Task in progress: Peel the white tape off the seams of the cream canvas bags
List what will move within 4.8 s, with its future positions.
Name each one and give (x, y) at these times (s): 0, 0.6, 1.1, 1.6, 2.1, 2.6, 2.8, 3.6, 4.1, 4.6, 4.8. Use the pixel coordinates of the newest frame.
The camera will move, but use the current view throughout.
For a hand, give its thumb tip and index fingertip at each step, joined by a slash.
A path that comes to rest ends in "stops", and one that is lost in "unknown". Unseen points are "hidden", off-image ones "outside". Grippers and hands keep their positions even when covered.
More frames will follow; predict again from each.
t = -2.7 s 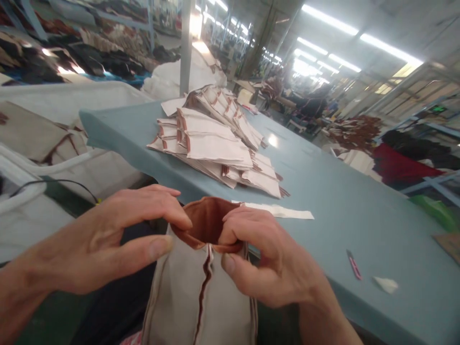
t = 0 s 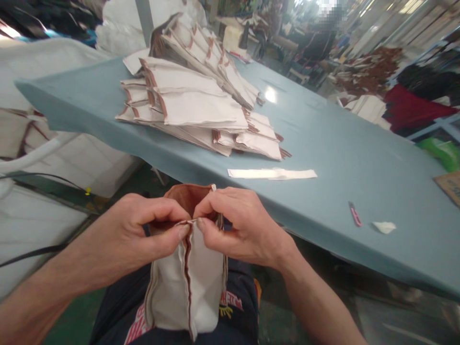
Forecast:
cream canvas bag with brown trim: (187, 268) (186, 273) (186, 272) (185, 269) (181, 270) (184, 270) (184, 271) (191, 273) (192, 272) (182, 266) (177, 261)
left hand: (181, 225)/(184, 245) (183, 212)/(183, 231) (170, 222)/(169, 246) (160, 227)/(186, 232) (162, 229)/(179, 228) (175, 219)/(172, 237) (178, 224)/(177, 240) (199, 223)/(171, 256) (193, 220)/(167, 253) (188, 204)/(164, 230) (184, 202)/(161, 228)
right hand: (203, 218)/(199, 230) (195, 224)/(200, 227) (194, 228)/(197, 230) (178, 236)/(191, 231) (189, 233)/(191, 235) (195, 233)/(192, 240) (195, 232)/(192, 240) (193, 231)/(196, 241) (195, 223)/(201, 233) (184, 220)/(199, 220) (181, 221)/(196, 217)

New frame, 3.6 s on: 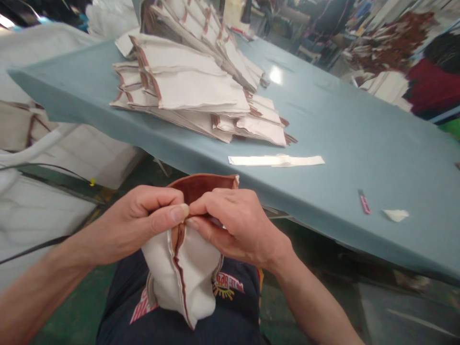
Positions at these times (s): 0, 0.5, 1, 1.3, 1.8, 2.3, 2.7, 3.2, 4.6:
cream canvas bag with brown trim: (184, 257) (185, 256) (176, 250) (171, 245) (170, 245) (168, 246) (190, 231) (198, 232) (187, 240)
left hand: (192, 207)/(165, 241) (186, 204)/(160, 237) (181, 189)/(157, 214) (176, 186)/(153, 212) (158, 187)/(140, 220) (142, 178)/(129, 213) (172, 201)/(182, 204) (182, 200)/(192, 213) (178, 206)/(184, 223)
right hand: (186, 215)/(190, 226) (187, 207)/(194, 217) (179, 206)/(194, 205) (176, 206)/(192, 202) (161, 221)/(196, 205) (183, 208)/(204, 211) (170, 218)/(194, 218) (191, 210)/(205, 216) (189, 213)/(195, 216)

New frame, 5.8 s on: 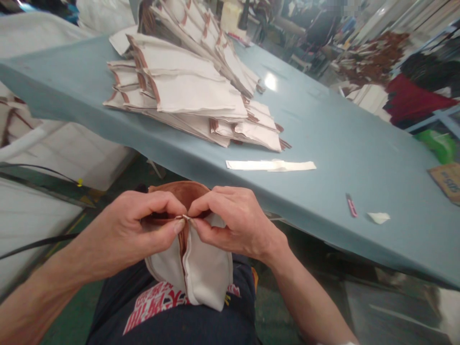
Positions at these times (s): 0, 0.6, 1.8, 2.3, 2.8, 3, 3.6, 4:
cream canvas bag with brown trim: (190, 251) (190, 252) (197, 253) (192, 255) (190, 263) (191, 258) (200, 260) (200, 253)
left hand: (174, 217)/(184, 232) (175, 215)/(173, 232) (174, 222)/(195, 225) (169, 229)/(184, 220) unknown
right hand: (194, 214)/(192, 223) (193, 214)/(191, 222) (197, 225)/(207, 231) (199, 233)/(202, 238) (202, 236)/(204, 246) (207, 231)/(206, 240) (204, 231)/(206, 246) (224, 247)/(226, 244)

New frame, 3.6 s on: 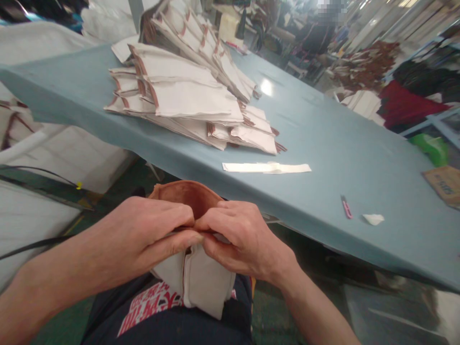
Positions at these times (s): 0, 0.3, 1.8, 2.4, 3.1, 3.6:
cream canvas bag with brown trim: (194, 259) (194, 251) (186, 247) (186, 253) (188, 260) (190, 252)
left hand: (196, 233)/(175, 249) (185, 250)/(162, 280) (172, 227)/(171, 246) (172, 236)/(171, 258) (183, 245)/(167, 267) (176, 233)/(171, 260)
right hand: (198, 231)/(200, 245) (218, 247)/(220, 244) (178, 240)/(190, 232) (178, 244)/(192, 242) (174, 240)/(194, 243) (164, 220)/(179, 230)

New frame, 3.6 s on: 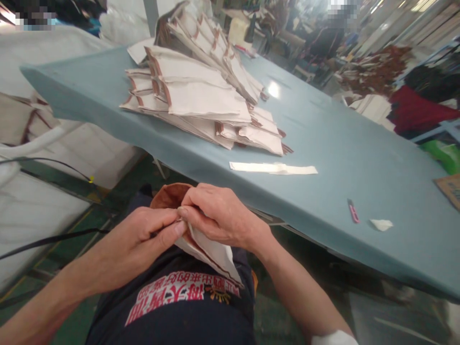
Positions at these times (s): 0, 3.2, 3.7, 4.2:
cream canvas bag with brown trim: (200, 241) hidden (190, 249) (204, 230)
right hand: (176, 210)/(189, 221) (245, 178)/(245, 178) (236, 167)/(235, 172) (242, 160)/(240, 168)

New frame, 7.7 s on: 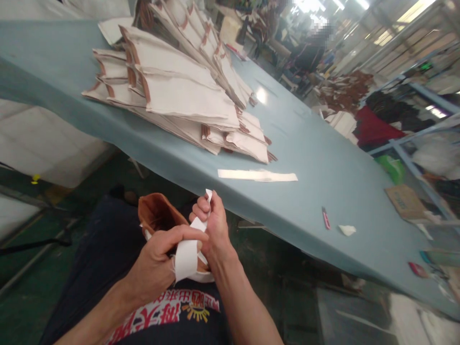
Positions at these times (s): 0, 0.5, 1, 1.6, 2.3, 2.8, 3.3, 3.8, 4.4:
cream canvas bag with brown trim: (165, 228) (170, 254) (171, 264) (171, 266) (154, 276) (160, 272) (164, 272) (167, 268) (149, 266)
white tape strip: (190, 249) (193, 237) (200, 246) (212, 241) (157, 242) (162, 241) (171, 243) (169, 240) (172, 244)
left hand: (201, 253)/(206, 246) (175, 222)/(187, 228) (165, 229)/(180, 247) (174, 240)/(168, 264) (145, 247)/(139, 275) (163, 244)/(162, 265) (170, 247)/(154, 274) (168, 243)/(159, 270) (133, 238)/(116, 285)
right hand: (209, 192)/(210, 202) (225, 203)/(227, 227) (240, 207)/(236, 233) (262, 206)/(259, 229) (199, 203)/(203, 206) (155, 240)/(155, 243) (171, 230)/(167, 229) (160, 238)/(175, 244) (168, 235)/(177, 245)

